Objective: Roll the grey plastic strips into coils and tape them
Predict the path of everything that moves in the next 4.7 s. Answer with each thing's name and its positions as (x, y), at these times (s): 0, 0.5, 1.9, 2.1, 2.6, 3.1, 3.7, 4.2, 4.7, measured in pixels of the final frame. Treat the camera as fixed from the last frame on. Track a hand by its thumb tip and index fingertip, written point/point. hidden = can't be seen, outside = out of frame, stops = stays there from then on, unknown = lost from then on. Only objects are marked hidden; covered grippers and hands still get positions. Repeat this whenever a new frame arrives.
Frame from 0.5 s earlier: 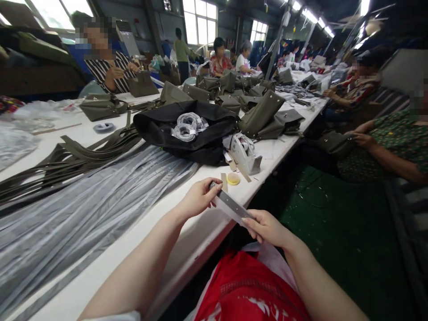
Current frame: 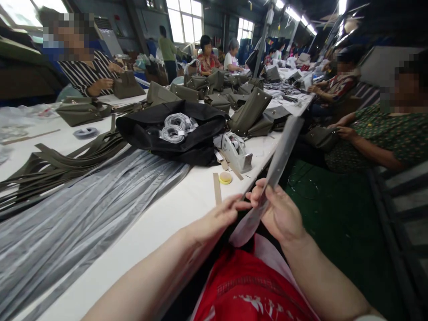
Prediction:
grey plastic-sleeved strip: (271, 178) (201, 241) (246, 218) (258, 210) (245, 216) (250, 216) (227, 219) (226, 199) (201, 190)
left hand: (237, 210)/(248, 198) (235, 230)/(234, 239) (231, 235)/(230, 245) (226, 231)/(222, 242) (225, 233)/(225, 238) (228, 221)/(225, 225) (226, 197)/(231, 221) (215, 194)/(217, 215) (179, 162)/(181, 151)
right hand: (265, 189)/(256, 187) (311, 166)/(309, 167) (262, 211)/(265, 209) (286, 196)/(288, 193) (262, 207)/(270, 216) (250, 210)/(257, 219) (229, 213)/(240, 222) (235, 221)/(227, 201) (234, 242)/(226, 255)

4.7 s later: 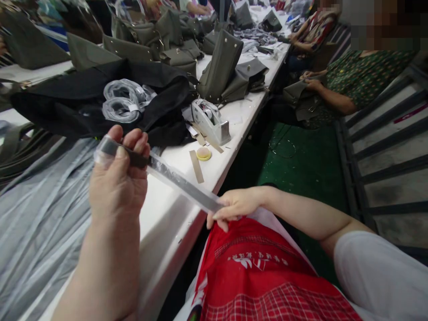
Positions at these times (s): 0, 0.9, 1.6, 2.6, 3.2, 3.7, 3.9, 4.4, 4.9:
grey plastic-sleeved strip: (167, 175) (191, 184) (162, 174) (182, 177) (156, 161) (191, 168) (183, 171) (180, 179) (210, 185)
left hand: (125, 146)/(122, 129) (182, 170)/(189, 165) (141, 155)/(172, 170) (169, 166)/(186, 168) (112, 149)/(151, 155) (184, 169)/(187, 189) (167, 158)/(184, 186) (168, 161)/(187, 183) (208, 195)/(209, 194)
right hand: (216, 219)/(211, 231) (211, 237)/(207, 257) (204, 173)/(201, 180) (198, 196)/(200, 213) (194, 202)/(193, 205) (216, 170)/(214, 180) (215, 170)/(212, 182) (215, 179)/(212, 178) (236, 172)/(231, 171)

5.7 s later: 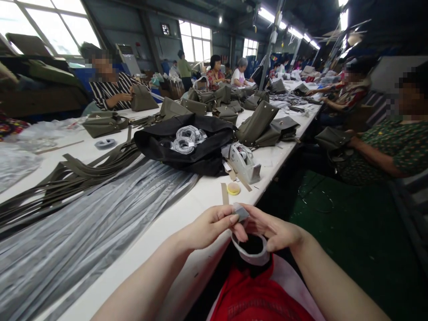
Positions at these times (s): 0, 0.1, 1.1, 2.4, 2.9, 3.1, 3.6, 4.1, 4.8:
grey plastic-sleeved strip: (249, 236) (250, 232) (218, 215) (194, 191) (199, 206) (242, 202) (217, 203) (237, 215) (234, 202)
left hand: (241, 218)/(247, 232) (243, 223)/(247, 238) (170, 170)/(180, 164) (169, 174)/(168, 189) (192, 179)/(194, 174) (236, 211)/(235, 223) (208, 186)/(222, 190) (232, 202)/(238, 230) (227, 201)/(225, 221)
right hand: (269, 255)/(236, 208) (257, 250)/(234, 207) (229, 244)/(227, 261) (225, 229)/(223, 244) (224, 300)/(224, 311) (253, 197)/(256, 217) (215, 247)/(212, 258) (251, 206)/(246, 193) (247, 200)/(246, 210)

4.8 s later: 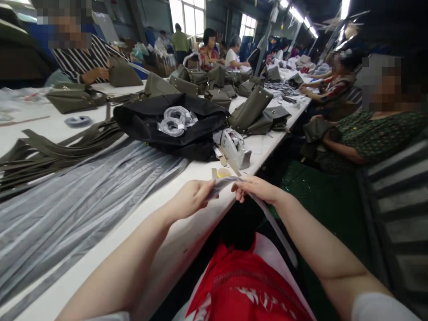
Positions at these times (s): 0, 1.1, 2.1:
grey plastic-sleeved strip: (224, 184) (185, 171) (212, 184)
right hand: (237, 182)/(236, 192) (214, 211)/(214, 225) (214, 196)/(216, 221)

